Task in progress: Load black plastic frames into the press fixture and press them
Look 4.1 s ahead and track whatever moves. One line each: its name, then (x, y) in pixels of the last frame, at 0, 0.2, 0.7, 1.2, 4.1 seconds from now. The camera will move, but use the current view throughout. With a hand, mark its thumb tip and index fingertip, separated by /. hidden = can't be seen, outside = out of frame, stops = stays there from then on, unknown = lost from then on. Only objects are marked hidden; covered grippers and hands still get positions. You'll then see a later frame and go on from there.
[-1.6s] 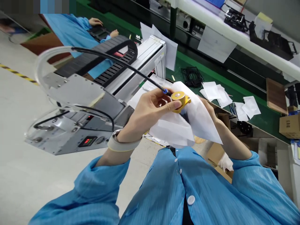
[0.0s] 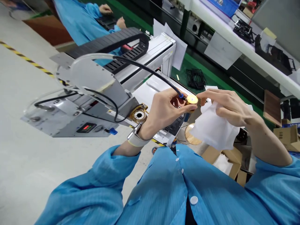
glue syringe with gold cap: (192, 101) (187, 100) (185, 98) (184, 95) (206, 77)
white wiping cloth: (215, 127) (214, 119) (196, 121) (190, 114) (209, 146)
black and clear air hose: (124, 60) (124, 62) (126, 57) (113, 60) (128, 120)
left hand: (203, 107)/(187, 102) (196, 105)/(180, 102) (193, 99)/(180, 99) (177, 78)/(174, 94) (185, 83)/(186, 88)
right hand: (211, 107)/(194, 100) (209, 98)/(195, 98) (183, 104)/(186, 98) (183, 101)/(182, 90) (208, 95)/(196, 108)

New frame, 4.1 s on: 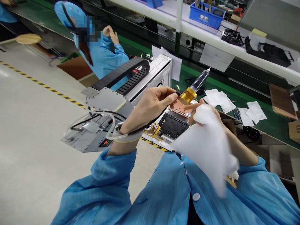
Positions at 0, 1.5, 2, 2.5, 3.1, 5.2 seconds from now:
glue syringe with gold cap: (195, 88) (187, 112) (214, 94) (196, 90) (185, 102) (215, 86)
white wiping cloth: (207, 145) (197, 135) (202, 138) (207, 140) (191, 124) (194, 138)
left hand: (178, 95)/(180, 98) (185, 94)/(181, 91) (186, 98)/(186, 93) (183, 93)/(183, 94) (189, 95)/(185, 92) (193, 91)/(189, 91)
right hand: (199, 101)/(192, 114) (195, 97)/(190, 109) unknown

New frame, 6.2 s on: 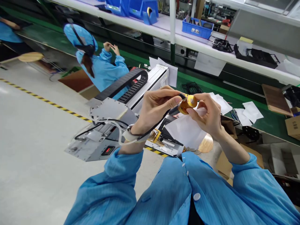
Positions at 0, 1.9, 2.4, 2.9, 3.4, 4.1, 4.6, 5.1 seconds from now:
glue syringe with gold cap: (186, 105) hidden (149, 120) (162, 136) (181, 132) (151, 121) (144, 124) (142, 125)
white wiping cloth: (187, 130) hidden (166, 132) (180, 145) (196, 148) (164, 134) (158, 134) (157, 135)
black and clear air hose: (143, 135) (130, 155) (135, 145) (149, 131) (159, 100) (133, 91) (127, 94) (122, 97)
left hand: (186, 99)/(185, 96) (137, 155)/(141, 152) (137, 146)/(140, 145) (154, 128)/(157, 129) (163, 101)/(161, 100) (127, 90)/(132, 91) (120, 91)/(128, 99) (115, 105)/(126, 99)

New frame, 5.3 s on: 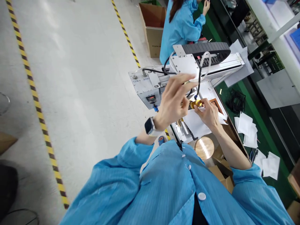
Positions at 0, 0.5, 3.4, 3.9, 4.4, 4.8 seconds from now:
glue syringe with gold cap: (195, 104) (189, 105) (279, 136) (275, 143) (223, 115) (203, 105)
white wiping cloth: (198, 124) (193, 124) hidden (233, 166) (214, 138) (204, 123)
black and clear air hose: (201, 69) (185, 73) hidden (235, 81) (217, 70) (204, 63)
left hand: (184, 95)/(200, 87) (173, 113)/(178, 111) (252, 135)/(247, 130) (251, 138)/(249, 140) (201, 120)/(199, 121) (166, 123)/(166, 124)
right hand: (195, 106)/(198, 104) (189, 106)/(193, 105) unknown

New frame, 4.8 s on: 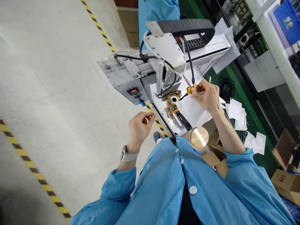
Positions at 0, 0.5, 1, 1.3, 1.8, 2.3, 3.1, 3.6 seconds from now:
glue syringe with gold cap: (190, 91) (180, 92) (177, 94) (177, 94) (175, 95) (173, 97) stops
white wiping cloth: (193, 111) (188, 111) (188, 112) (189, 112) (188, 112) (186, 114) stops
black and clear air hose: (185, 41) (175, 42) (171, 47) (171, 53) (170, 65) (168, 67) (162, 71) (155, 83)
left hand: (154, 116)/(154, 117) (165, 120)/(164, 113) (166, 123)/(167, 120) (167, 123)/(168, 120) (167, 124)/(168, 121) (168, 122)/(169, 120) (165, 76)/(162, 81) (156, 88)/(153, 95)
right hand: (192, 90)/(196, 92) (185, 90)/(189, 91) (180, 93)/(185, 93) (179, 94)/(183, 94) (176, 97)/(180, 94) (174, 100)/(178, 96) (173, 100)/(176, 97) (174, 100)/(176, 97)

